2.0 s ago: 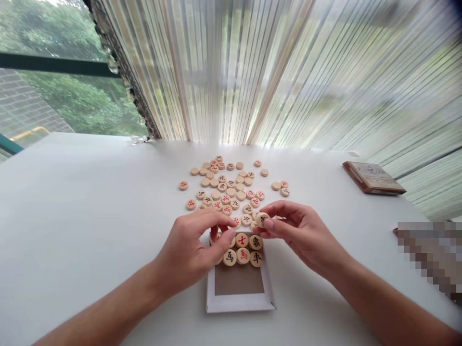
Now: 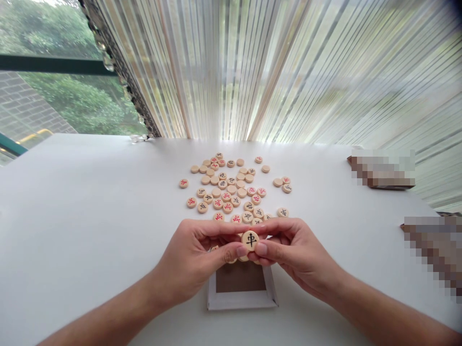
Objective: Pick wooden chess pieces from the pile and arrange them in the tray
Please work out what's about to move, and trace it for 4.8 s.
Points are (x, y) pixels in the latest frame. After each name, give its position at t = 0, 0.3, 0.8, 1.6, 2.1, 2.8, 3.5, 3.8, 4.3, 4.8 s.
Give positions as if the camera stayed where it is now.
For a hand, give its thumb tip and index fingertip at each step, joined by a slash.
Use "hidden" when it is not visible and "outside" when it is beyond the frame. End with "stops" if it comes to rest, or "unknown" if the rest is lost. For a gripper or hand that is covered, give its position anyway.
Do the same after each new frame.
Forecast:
wooden chess piece with black 車 character: (250, 240) (251, 242) (259, 249) (255, 252) (262, 255) (256, 256) (254, 246) stops
left hand: (250, 250)/(258, 226) (249, 254)/(259, 229) (252, 261)/(273, 246) (251, 259)/(262, 243) (249, 265)/(263, 252) (252, 266)/(259, 253) (249, 256)/(255, 240) (246, 253)/(253, 240) (251, 257)/(254, 240) (253, 261)/(257, 240)
right hand: (255, 251)/(248, 232) (250, 261)/(246, 240) (249, 269)/(257, 257) (253, 282)/(249, 251) (252, 289)/(259, 262) (253, 270)/(250, 266) (258, 259)/(259, 240) (257, 262)/(257, 241) (255, 265)/(251, 239) (253, 256)/(253, 259)

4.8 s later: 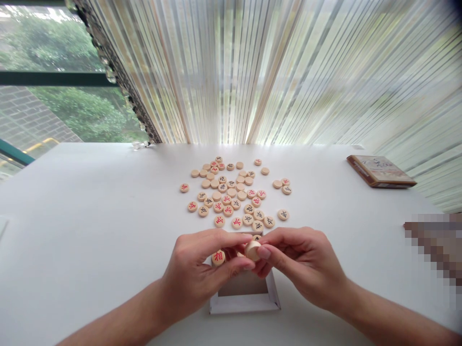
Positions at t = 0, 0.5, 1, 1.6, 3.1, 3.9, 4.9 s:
wooden chess piece with black 車 character: (253, 250) (260, 260) (255, 257) (262, 261) (257, 256) (266, 272) (261, 259)
left hand: (253, 264)/(256, 244) (255, 268)/(264, 255) (261, 271)/(261, 249) (256, 274)/(262, 259) (256, 268)/(258, 250) (250, 269)/(263, 270) (237, 245)/(248, 241)
right hand: (253, 259)/(253, 262) (244, 284)/(257, 272) (256, 258)/(258, 267) (246, 285)/(262, 273) (258, 270)/(257, 268) (267, 284)/(264, 272) (268, 265)/(268, 267)

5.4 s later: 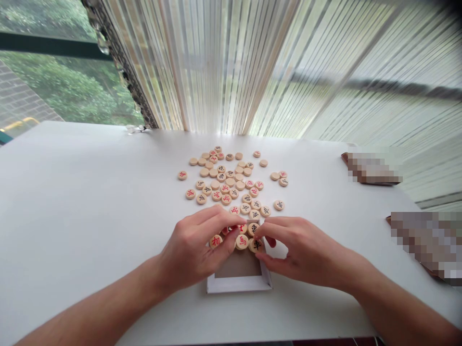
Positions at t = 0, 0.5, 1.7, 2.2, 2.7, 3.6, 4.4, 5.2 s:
left hand: (235, 230)/(246, 226) (232, 225)/(244, 222) (218, 203)/(223, 201) (215, 198)/(219, 197) (209, 190)/(211, 189) (198, 180)/(200, 180) (202, 183)/(202, 182) (204, 187)/(206, 186)

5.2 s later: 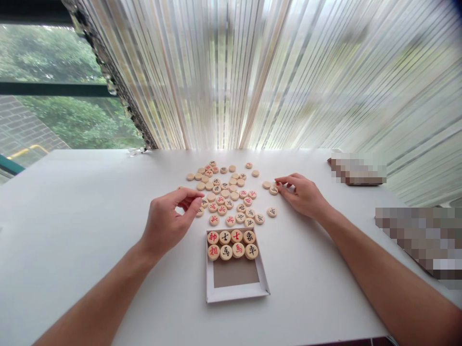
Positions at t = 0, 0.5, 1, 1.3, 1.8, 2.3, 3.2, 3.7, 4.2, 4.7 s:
wooden chess piece with red 車 character: (276, 184) (277, 186) (285, 182) (251, 219) (242, 239) (240, 240) (243, 240) (242, 239) (243, 234) (243, 235)
left hand: (201, 200)/(203, 198) (202, 201)/(204, 199) (219, 223)/(227, 225) (240, 247)/(245, 246) (242, 243)/(242, 243) (244, 245)/(249, 247) (248, 242)/(250, 244) (248, 241)/(255, 237) (246, 239)/(248, 223) (244, 243)/(247, 223)
right hand: (279, 186)/(273, 182) (276, 188)/(276, 186) (278, 183)/(281, 180) (254, 220)/(254, 212) (245, 245)/(242, 236) (245, 247)/(244, 240) (245, 248)/(245, 239) (245, 245)/(245, 237) (246, 243)/(238, 222) (244, 251)/(240, 232)

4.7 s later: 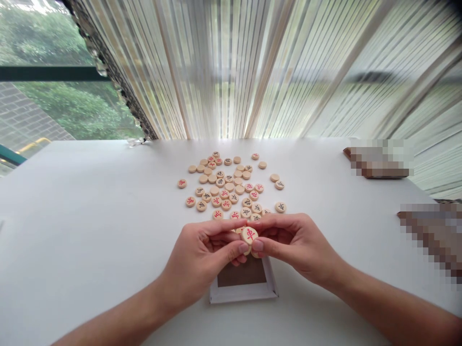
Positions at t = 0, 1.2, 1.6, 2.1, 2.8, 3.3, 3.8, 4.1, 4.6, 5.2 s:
wooden chess piece with red 車 character: (250, 235) (252, 242) (259, 252) (262, 250) (256, 253) (257, 249) (255, 243) stops
left hand: (251, 244)/(254, 221) (253, 249)/(259, 233) (249, 257)/(262, 248) (257, 263)/(264, 249) (258, 262)/(262, 251) (254, 259)/(260, 244) (249, 252)/(252, 237) (248, 250)/(253, 236) stops
right hand: (251, 253)/(246, 231) (254, 248)/(249, 246) (258, 293)/(260, 251) (253, 280)/(259, 258) (256, 265)/(254, 261) (254, 272)/(250, 247) (256, 262)/(255, 239) (255, 263)/(251, 233) (256, 262)/(251, 235) (256, 258)/(251, 235)

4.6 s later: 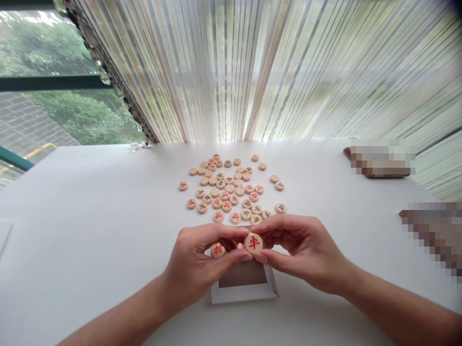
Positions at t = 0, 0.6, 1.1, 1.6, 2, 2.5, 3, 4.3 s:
wooden chess piece with red 車 character: (253, 243) (253, 240) (252, 242) (252, 242) (254, 248) (259, 259) (256, 252) (259, 259)
left hand: (250, 255)/(251, 235) (250, 252)/(252, 234) (249, 249)/(252, 238) (250, 256)/(255, 232) (251, 259)/(257, 240) (263, 269)/(268, 257) (258, 261)/(260, 244) (261, 268)/(264, 251)
right hand: (255, 262)/(250, 236) (255, 258)/(250, 236) (254, 260)/(248, 240) (253, 258)/(252, 251) (249, 275)/(260, 263) (249, 263)/(269, 275) (254, 257)/(261, 268) (253, 272)/(263, 275)

